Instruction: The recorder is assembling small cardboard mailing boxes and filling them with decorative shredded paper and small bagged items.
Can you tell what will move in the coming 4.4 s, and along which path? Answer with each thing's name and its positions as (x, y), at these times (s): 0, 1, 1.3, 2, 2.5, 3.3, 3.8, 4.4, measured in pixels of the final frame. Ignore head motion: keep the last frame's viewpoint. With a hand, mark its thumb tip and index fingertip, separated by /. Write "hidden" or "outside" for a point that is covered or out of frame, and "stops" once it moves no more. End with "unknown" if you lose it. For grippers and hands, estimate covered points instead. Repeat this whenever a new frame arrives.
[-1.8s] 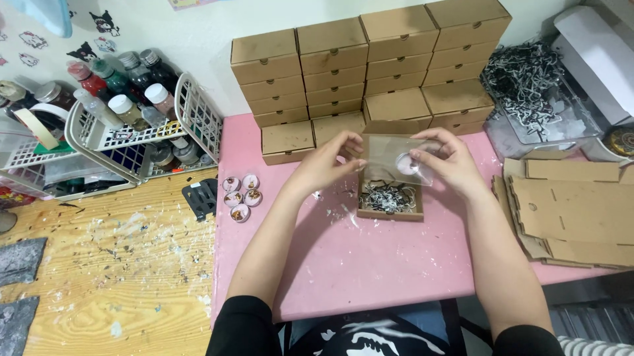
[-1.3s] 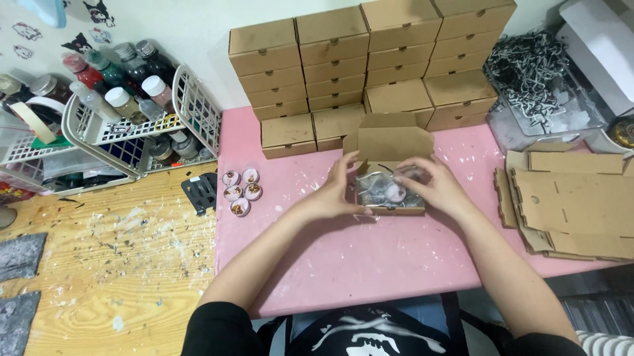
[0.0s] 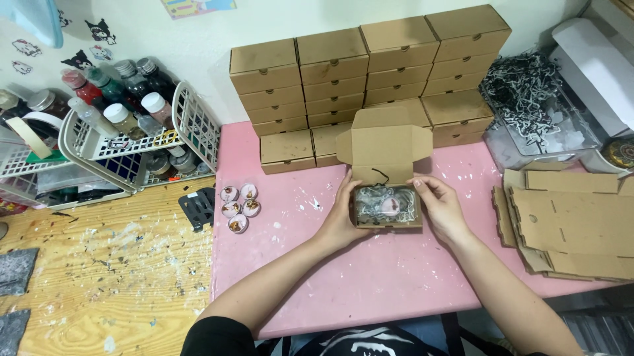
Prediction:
small cardboard mailing box: (386, 201) (383, 189) (380, 189) (383, 190) (381, 190) (379, 182) (377, 184) (340, 138)
clear bag with pink trinket: (386, 205) (379, 194) (378, 196) hidden hidden hidden hidden hidden
left hand: (380, 233)/(360, 178) (371, 218)/(345, 173) (367, 213)/(346, 172) (363, 200)/(351, 171) (355, 194)/(356, 180) (356, 203)/(344, 166) (370, 214)/(344, 164) (334, 169)/(298, 125)
right hand: (417, 183)/(409, 183) (399, 197)/(405, 170) (391, 204)/(409, 166) (396, 202)/(399, 176) (403, 194)/(397, 180) (407, 187)/(411, 162) (409, 184)/(406, 167) (409, 153)/(419, 119)

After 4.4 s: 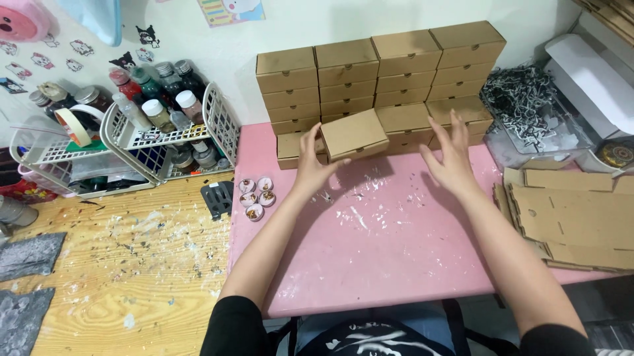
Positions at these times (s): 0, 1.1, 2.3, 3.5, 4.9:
foldable cardboard mailing box: (580, 218) (580, 218) (607, 145) (414, 159) (410, 185)
left hand: (349, 163)/(318, 121) (395, 176)/(386, 147) (513, 226)/(516, 211) (389, 209)/(375, 185) (388, 202)/(374, 166)
right hand: (420, 149)/(429, 118) (471, 155)/(481, 156) (536, 184)/(538, 180) (401, 234)/(393, 215) (440, 175)/(442, 157)

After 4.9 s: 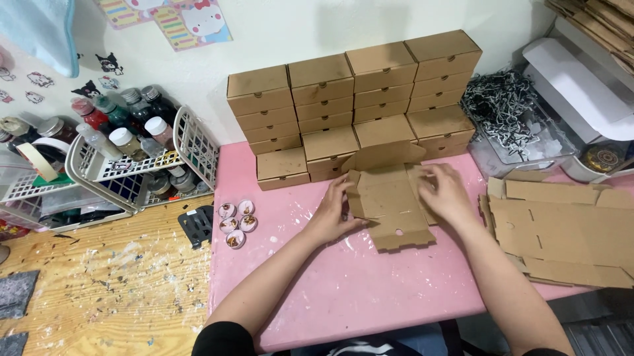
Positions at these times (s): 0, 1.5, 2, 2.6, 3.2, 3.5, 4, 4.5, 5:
foldable cardboard mailing box: (389, 201) (379, 209) (379, 208) (376, 199) (376, 199) (375, 199) (385, 198) (386, 194) (394, 196)
left hand: (367, 221)/(351, 184) (369, 236)/(362, 191) (354, 264)/(369, 195) (363, 220)/(363, 214) (366, 231)/(361, 225) (368, 230)/(370, 216) (370, 230)/(375, 217) (367, 223)/(376, 207) (476, 179)/(481, 155)
right hand: (420, 188)/(421, 169) (385, 229)/(385, 180) (383, 225)/(381, 186) (391, 206)/(391, 190) (385, 229)/(399, 224) (383, 228)/(391, 221) (476, 142)/(493, 129) (498, 145)/(502, 134) (496, 158)/(493, 126)

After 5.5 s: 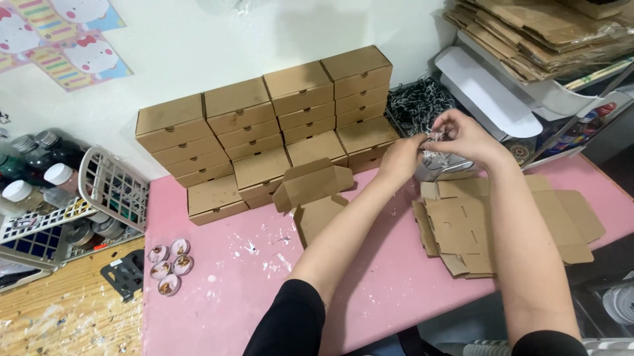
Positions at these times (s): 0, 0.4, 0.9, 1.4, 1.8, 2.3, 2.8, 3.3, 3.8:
foldable cardboard mailing box: (319, 213) (319, 213) (319, 213) (319, 213) (319, 213) (319, 213) (319, 213) (319, 213) (325, 225)
bunch of black-and-white shredded paper: (431, 141) (430, 144) (409, 139) (330, 190) (323, 204) (330, 218) (311, 220) (338, 232) (343, 231)
left hand: (424, 158)/(423, 135) (430, 155)/(431, 134) (399, 146)/(406, 135) (323, 196)/(333, 188) (313, 210)/(321, 198) (316, 226)/(315, 211) (293, 233)/(295, 236) (326, 240)/(323, 225) (345, 259)/(335, 237)
right hand: (429, 147)/(433, 127) (429, 133)/(422, 124) (442, 139)/(439, 142) (398, 150)/(400, 123) (341, 219)/(330, 206) (347, 225)/(337, 210) (329, 233)/(316, 220) (353, 219)/(336, 221) (387, 175)/(373, 169)

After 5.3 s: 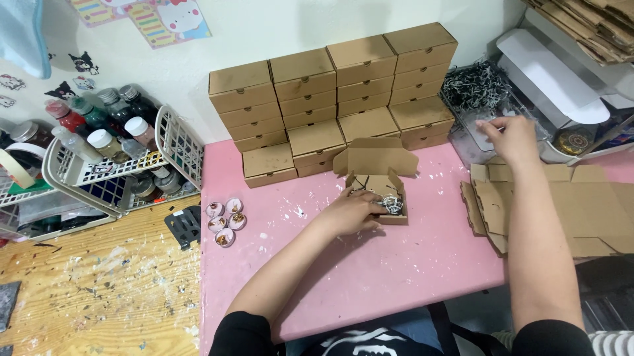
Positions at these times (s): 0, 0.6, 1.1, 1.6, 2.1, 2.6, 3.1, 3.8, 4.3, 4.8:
bunch of black-and-white shredded paper: (390, 204) (378, 211) stops
small clear plastic bag: (485, 132) (373, 177) (361, 169) (354, 194) (358, 206) (353, 216) (351, 180) (294, 138) (264, 140) (268, 144)
left hand: (379, 231)/(385, 213) (362, 166)/(356, 139) (353, 169)/(350, 160) (358, 183)/(361, 164) (350, 195)/(349, 183) (349, 194)/(349, 188) (335, 175)/(333, 173) (274, 148)/(271, 147) (246, 154)/(239, 150) (251, 155)/(243, 152)
right hand: (477, 125)/(483, 129) (386, 165)/(381, 168) (377, 174)/(381, 156) (372, 185)/(373, 171) (365, 196)/(362, 188) (365, 199)/(360, 193) (362, 211)/(356, 208) (332, 217)/(332, 209) (248, 247)/(250, 218) (236, 241)/(241, 219)

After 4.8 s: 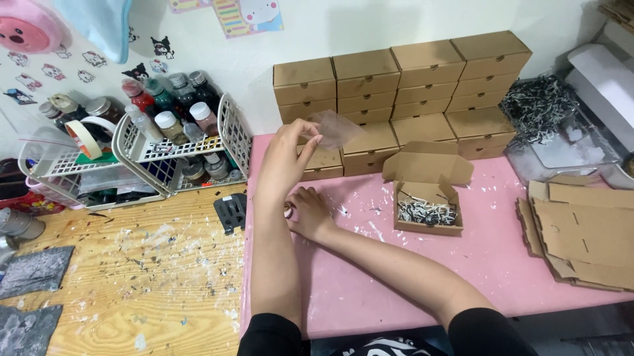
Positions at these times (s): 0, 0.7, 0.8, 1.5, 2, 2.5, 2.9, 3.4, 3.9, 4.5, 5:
small clear plastic bag: (337, 129) (361, 154) (373, 170) (401, 211) (404, 215) (413, 172) (428, 170) (426, 194) (428, 200) (430, 201) (437, 203)
round pink trinket: (288, 211) (414, 164) (420, 164) (419, 174) (409, 198) (415, 184) (435, 174) (434, 200) (436, 203) (440, 205) (442, 205)
left hand: (319, 137)/(312, 134) (346, 153)/(343, 153) (357, 164)/(353, 163) (407, 196)/(410, 191) (409, 194)/(410, 189) (400, 163)/(396, 162) (408, 165)/(400, 150) (406, 187)/(399, 185) (406, 193)/(402, 189) (425, 218)/(405, 173) (426, 230)/(411, 176)
right hand: (282, 222)/(289, 202) (414, 180)/(414, 152) (423, 178)/(424, 154) (432, 181)/(424, 164) (428, 189)/(417, 183) (431, 188)/(425, 179) (451, 166)/(451, 156) (451, 194)/(449, 185) (448, 201)/(445, 192) (449, 217)/(444, 215) (470, 188)/(465, 188)

